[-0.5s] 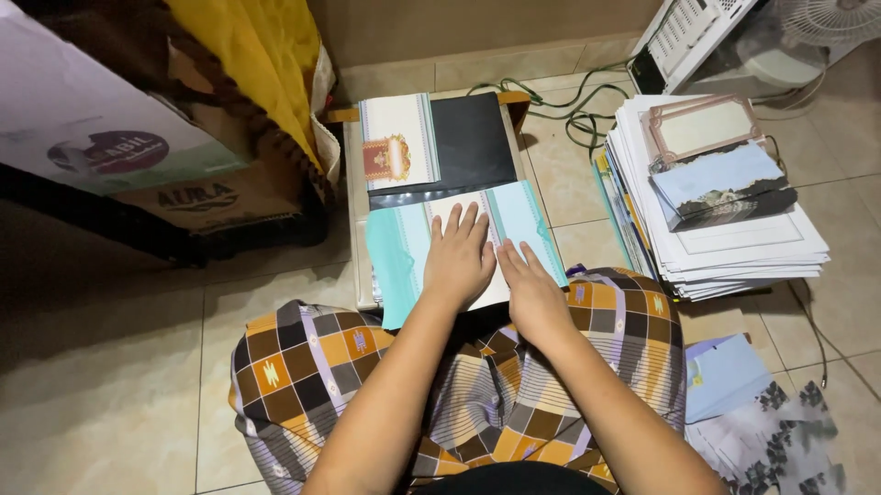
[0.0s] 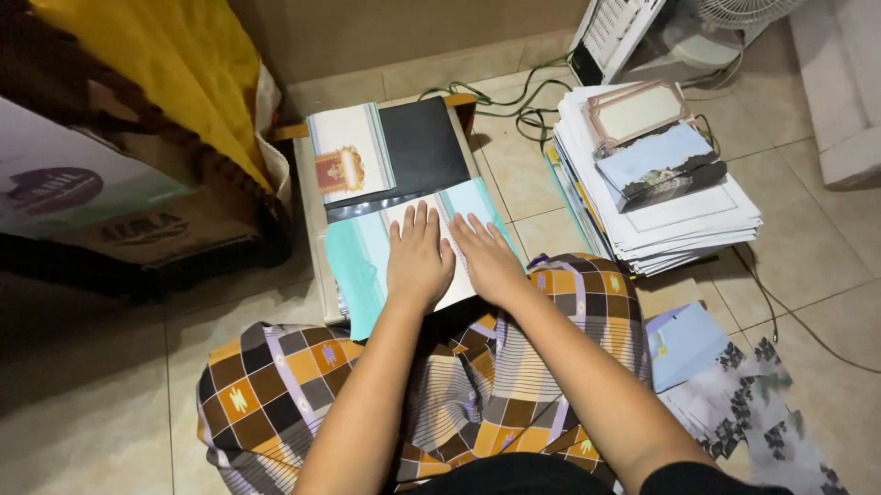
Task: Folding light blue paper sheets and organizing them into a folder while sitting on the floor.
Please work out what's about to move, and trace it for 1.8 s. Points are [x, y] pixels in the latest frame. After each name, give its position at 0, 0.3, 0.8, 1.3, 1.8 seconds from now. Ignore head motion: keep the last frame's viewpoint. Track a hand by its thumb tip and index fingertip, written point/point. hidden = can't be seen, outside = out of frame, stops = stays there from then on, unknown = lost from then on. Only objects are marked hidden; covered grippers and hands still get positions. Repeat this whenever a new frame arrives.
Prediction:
left hand: [445, 243]/[433, 212] [444, 242]/[433, 212] [442, 242]/[431, 212] [442, 241]/[432, 212] [459, 226]/[453, 201]
right hand: [473, 252]/[450, 223] [464, 236]/[442, 208] [472, 259]/[451, 230] stops

